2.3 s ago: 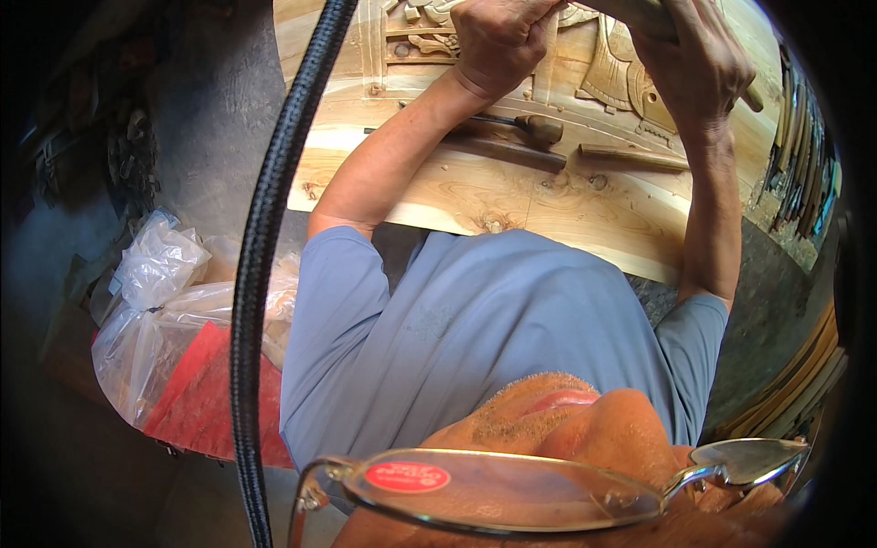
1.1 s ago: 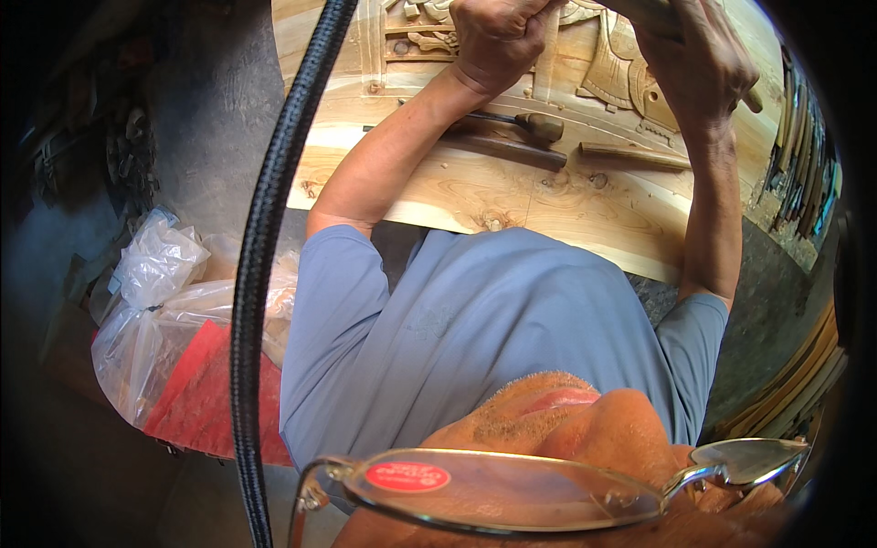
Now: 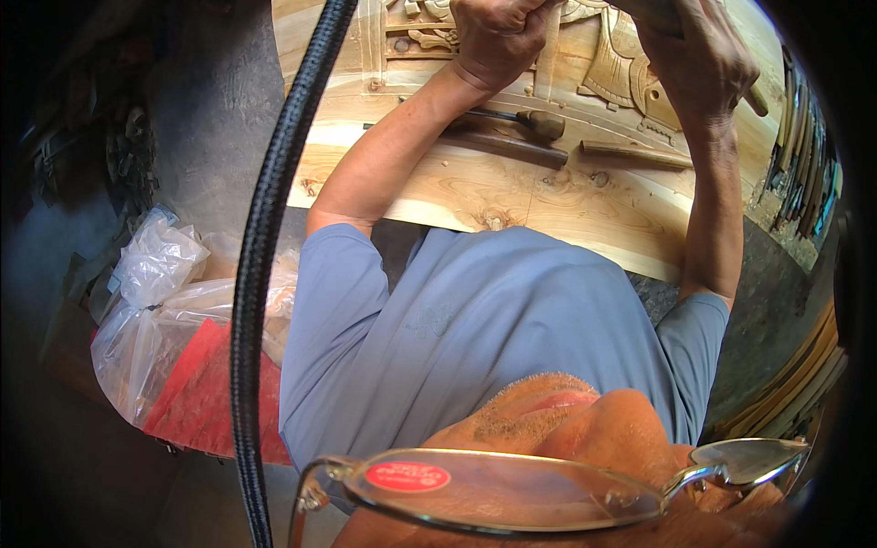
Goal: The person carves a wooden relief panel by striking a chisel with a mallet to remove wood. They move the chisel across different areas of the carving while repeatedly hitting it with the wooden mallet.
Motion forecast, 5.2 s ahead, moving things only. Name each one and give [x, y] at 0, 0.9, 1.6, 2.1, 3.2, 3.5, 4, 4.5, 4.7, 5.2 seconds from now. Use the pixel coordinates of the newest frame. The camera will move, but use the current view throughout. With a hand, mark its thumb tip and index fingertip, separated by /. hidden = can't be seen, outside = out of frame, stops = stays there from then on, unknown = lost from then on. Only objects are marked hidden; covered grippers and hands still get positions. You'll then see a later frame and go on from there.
wooden mallet: [658, 12] [649, 11] [659, 13] [663, 14] [667, 23] [663, 23] [716, 59] [729, 112] [709, 102] [708, 105]
slim carving chisel: hidden hidden hidden hidden hidden hidden hidden [594, 49] [591, 63] [597, 68]
left hand: outside outside outside outside outside [546, 5]/[562, 1] outside [580, 56]/[593, 49] [583, 63]/[592, 54] [587, 67]/[593, 58]

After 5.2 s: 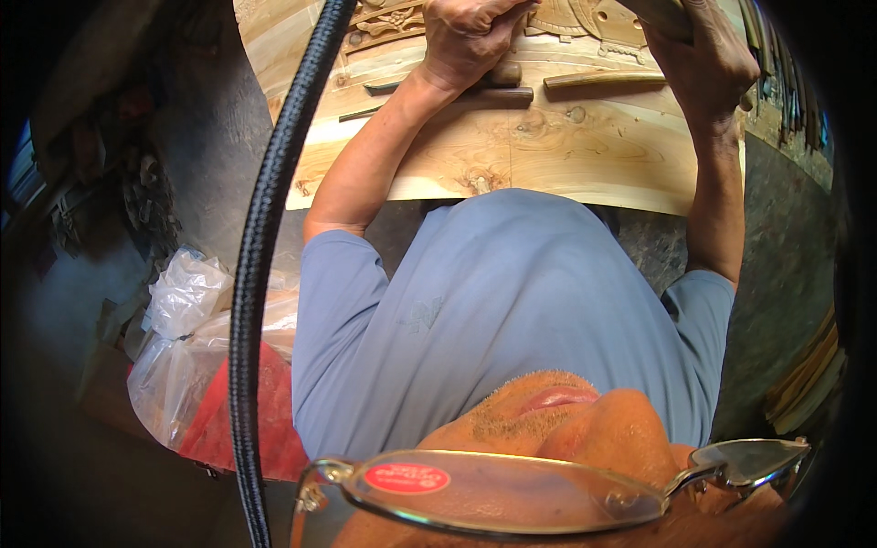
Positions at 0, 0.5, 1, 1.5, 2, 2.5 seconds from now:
wooden mallet: [665, 14] [617, 11] [632, 2] [641, 10] [625, 15] [647, 6]
slim carving chisel: [543, 7] [551, 10] outside [541, 1] [556, 6] hidden
right hand: outside [631, 3]/outside outside outside outside outside

